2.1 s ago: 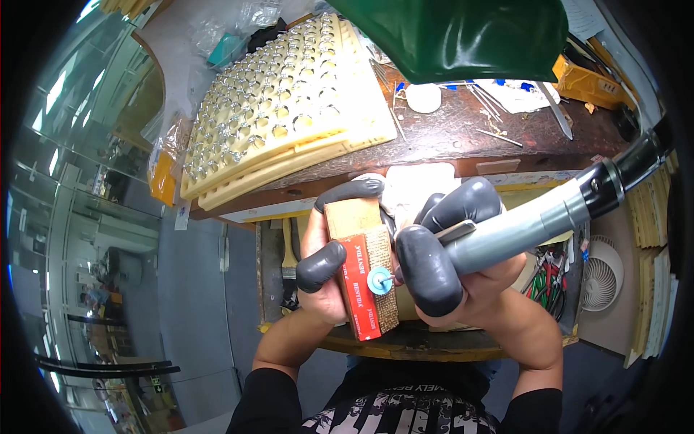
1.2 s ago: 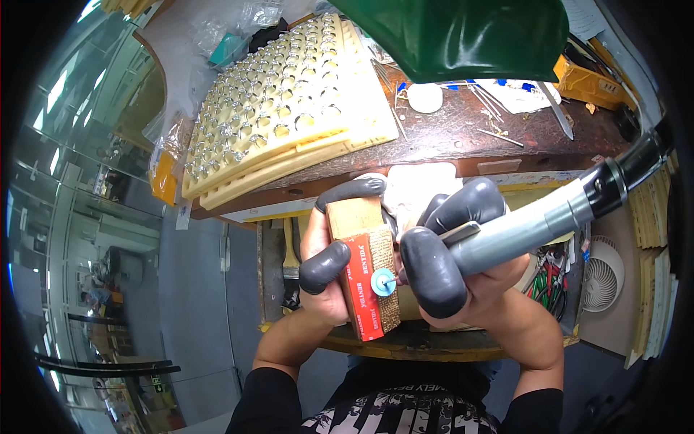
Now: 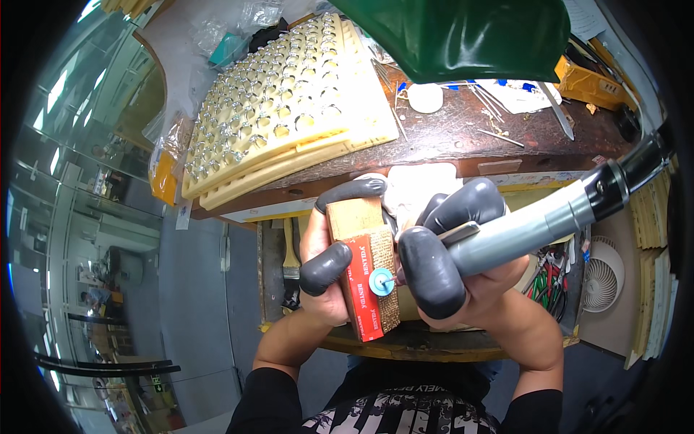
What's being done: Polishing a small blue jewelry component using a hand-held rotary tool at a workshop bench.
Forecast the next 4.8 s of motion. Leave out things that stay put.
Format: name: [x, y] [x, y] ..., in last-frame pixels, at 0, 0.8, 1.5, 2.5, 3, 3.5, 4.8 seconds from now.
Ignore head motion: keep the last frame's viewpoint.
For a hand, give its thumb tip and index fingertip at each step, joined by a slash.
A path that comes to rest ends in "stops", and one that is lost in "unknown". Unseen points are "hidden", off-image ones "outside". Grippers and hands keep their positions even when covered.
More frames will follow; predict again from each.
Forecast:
right hand: [407, 243]/[418, 232] [397, 249]/[408, 235] [397, 248]/[411, 247] [398, 249]/[416, 244] [400, 249]/[419, 244] [395, 253]/[408, 234] [399, 261]/[417, 231]

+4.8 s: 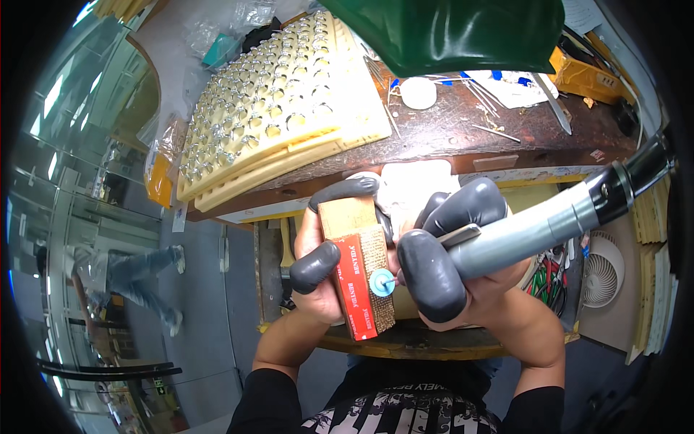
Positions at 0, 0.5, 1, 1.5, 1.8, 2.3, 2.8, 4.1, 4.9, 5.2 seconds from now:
right hand: [393, 261]/[410, 230] [393, 247]/[411, 229] [401, 243]/[415, 225] [400, 243]/[412, 229] [399, 245]/[414, 226] [398, 246]/[416, 230] [387, 253]/[398, 235] [405, 234]/[413, 234] stops

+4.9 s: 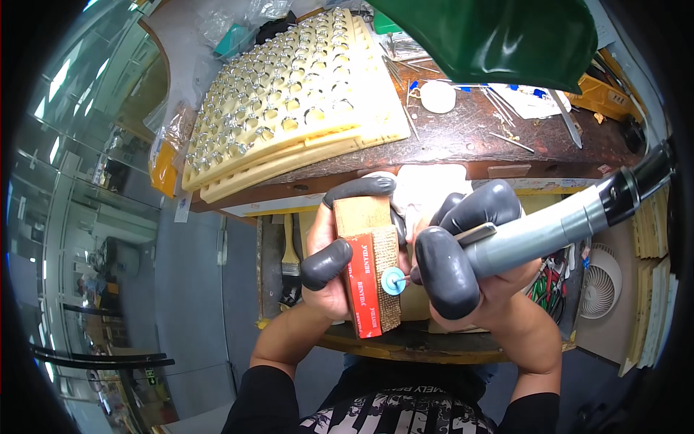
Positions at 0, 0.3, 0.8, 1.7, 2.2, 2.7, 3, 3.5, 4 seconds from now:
grey rotary handpiece with blue wheel: [540, 232] [538, 230] [534, 229] [528, 220] [527, 221] [532, 228] [527, 226] [528, 230] [534, 233]
right hand: [422, 244]/[429, 226] [420, 240]/[426, 231] [419, 238]/[429, 234] [409, 238]/[409, 239] [409, 239]/[415, 239] [415, 243]/[424, 237] stops

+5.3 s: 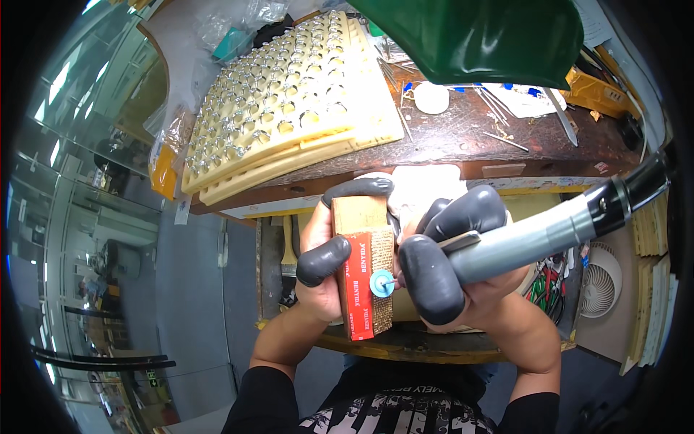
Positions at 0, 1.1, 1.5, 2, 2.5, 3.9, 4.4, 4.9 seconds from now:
right hand: [398, 258]/[418, 232] [405, 249]/[425, 227] [409, 244]/[420, 229] [403, 248]/[417, 230] [408, 243]/[420, 231] [403, 249]/[419, 222] [407, 248]/[417, 241] [410, 243]/[421, 234]

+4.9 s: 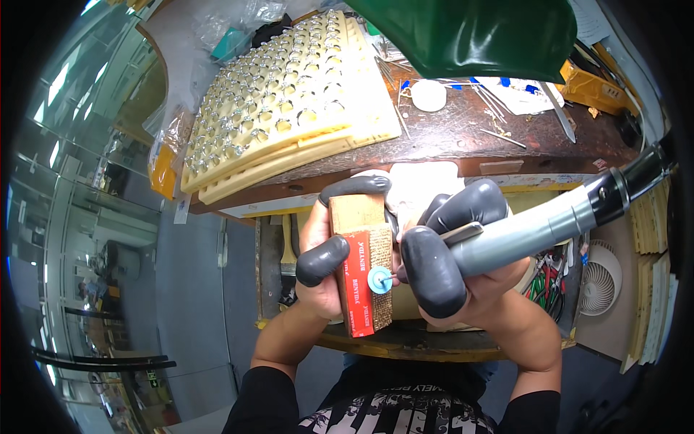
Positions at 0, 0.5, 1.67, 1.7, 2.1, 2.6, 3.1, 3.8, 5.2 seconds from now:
left hand: [339, 237]/[366, 174] [340, 239]/[362, 173] [306, 227]/[347, 179] [307, 227]/[347, 179] [313, 227]/[350, 179] [318, 231]/[357, 181] [318, 232]/[351, 173] [313, 234]/[352, 182] [322, 238]/[359, 178]
right hand: [405, 241]/[416, 232] [404, 248]/[414, 238] [414, 234]/[407, 228] [414, 232]/[406, 227] [412, 232]/[404, 231] [409, 228]/[409, 240] [399, 238]/[404, 241] [400, 243]/[405, 240] [392, 248]/[399, 242]

